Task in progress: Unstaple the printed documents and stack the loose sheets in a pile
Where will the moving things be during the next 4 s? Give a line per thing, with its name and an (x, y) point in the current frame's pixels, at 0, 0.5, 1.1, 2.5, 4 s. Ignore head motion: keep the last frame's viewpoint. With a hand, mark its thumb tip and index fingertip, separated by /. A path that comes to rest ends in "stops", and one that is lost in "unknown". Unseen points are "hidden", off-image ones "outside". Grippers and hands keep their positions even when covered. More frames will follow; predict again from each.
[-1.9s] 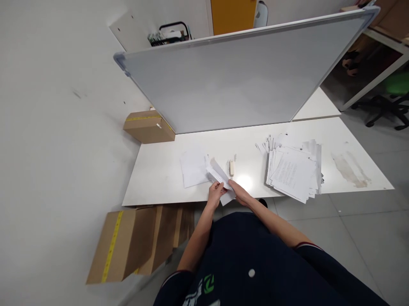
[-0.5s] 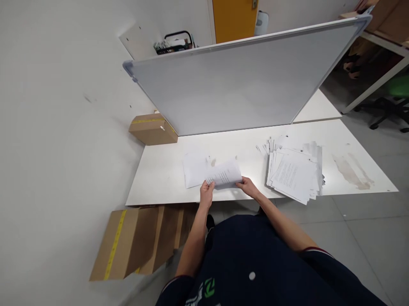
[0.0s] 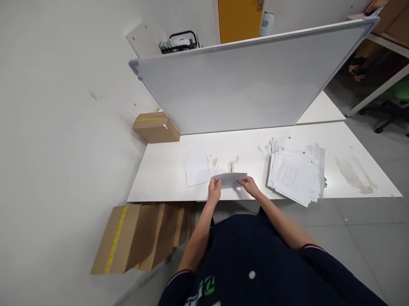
set of printed white sheets: (230, 179) (231, 179) (231, 186) (248, 193) (249, 192)
left hand: (221, 180)/(221, 179) (221, 182)/(222, 182) (220, 190)/(218, 179) (225, 183)/(226, 180) (228, 184)/(233, 174)
right hand: (238, 181)/(236, 178) (239, 181)/(236, 180) (249, 182)/(247, 183) (255, 195)/(253, 197) (256, 195)/(254, 195)

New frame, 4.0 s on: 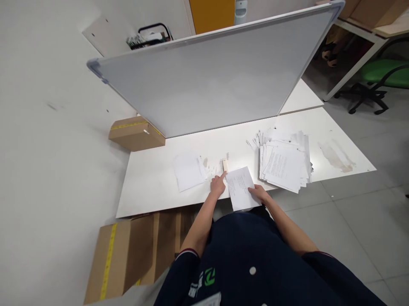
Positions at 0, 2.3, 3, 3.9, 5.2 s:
set of printed white sheets: (242, 188) (281, 166) stops
set of printed white sheets: hidden (220, 170) (222, 177) (226, 185) (225, 176)
left hand: (221, 182)/(225, 172) (225, 188)/(228, 185) (223, 180)/(224, 180) (216, 186)/(214, 187) (215, 178)/(216, 177)

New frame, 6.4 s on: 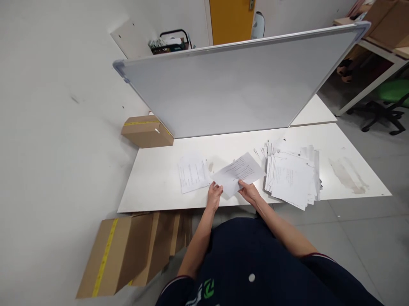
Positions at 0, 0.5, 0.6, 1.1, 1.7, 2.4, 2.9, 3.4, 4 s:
set of printed white sheets: (238, 175) (236, 181) (239, 184) (238, 190) (246, 198) (246, 194) (259, 189) (273, 185) (292, 180)
left hand: (222, 186)/(219, 181) (219, 187)/(221, 186) (220, 188)/(222, 188) (222, 190)/(227, 188) (224, 192)/(226, 189) (225, 190)/(229, 179) (218, 190)/(219, 183) (204, 186)/(200, 180) (205, 185)/(200, 178)
right hand: (239, 181)/(238, 177) (253, 183)/(251, 182) (251, 186)/(251, 189) (249, 190)/(246, 187) (252, 196)/(252, 198) (252, 193)/(252, 194) (268, 189)/(268, 192) unknown

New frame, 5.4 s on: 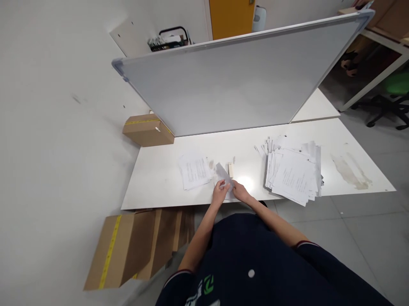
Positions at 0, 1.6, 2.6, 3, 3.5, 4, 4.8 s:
set of printed white sheets: (224, 178) (230, 187) (233, 181) (233, 180) (230, 182) (233, 183) (248, 189)
left hand: (229, 184)/(226, 180) (221, 192)/(219, 193) (220, 184)/(222, 182) (220, 184)/(222, 184) (217, 181)/(218, 183) (224, 187)/(216, 179) (227, 185)/(228, 184)
right hand: (233, 188)/(229, 182) (237, 185)/(235, 186) (240, 183)/(238, 181) (240, 184)/(237, 181) (242, 184)/(240, 185) (254, 186)/(250, 187) (258, 188)/(258, 191)

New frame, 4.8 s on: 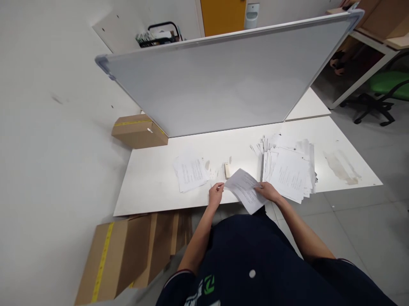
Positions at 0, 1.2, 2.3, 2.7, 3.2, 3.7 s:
set of printed white sheets: (245, 190) (245, 193) (251, 189) (289, 174) stops
left hand: (223, 186)/(224, 185) (225, 185)/(226, 176) (223, 188)/(224, 178) (204, 186)/(199, 181) (200, 183)/(197, 178) (201, 181)/(202, 183)
right hand: (255, 188)/(255, 191) (250, 195)/(250, 197) (258, 192)/(258, 193) (293, 181)/(294, 180) (297, 183)/(301, 180) (253, 182)/(252, 179)

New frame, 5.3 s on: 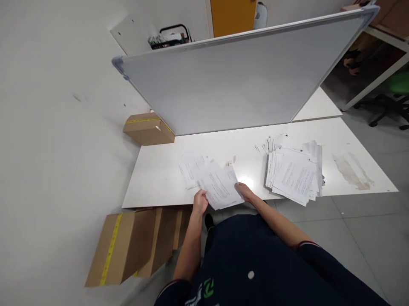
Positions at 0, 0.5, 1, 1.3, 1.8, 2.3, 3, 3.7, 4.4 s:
set of printed white sheets: (219, 184) (227, 190) (225, 181) (229, 182) (230, 180) (225, 180) (232, 187) (249, 191) hidden
left hand: (206, 191)/(208, 190) (217, 192)/(215, 198) (215, 184)/(214, 178) (220, 182)/(220, 180) (219, 182)/(220, 179) (217, 184)/(215, 180) (221, 188)/(223, 186) (228, 188)/(227, 180) (228, 186)/(231, 175)
right hand: (234, 184)/(231, 186) (234, 190)/(232, 188) (238, 180)/(234, 178) (240, 182)/(237, 179) (239, 183)/(237, 181) (244, 179)/(240, 178) (248, 185)/(245, 186) (257, 193)/(256, 193) unknown

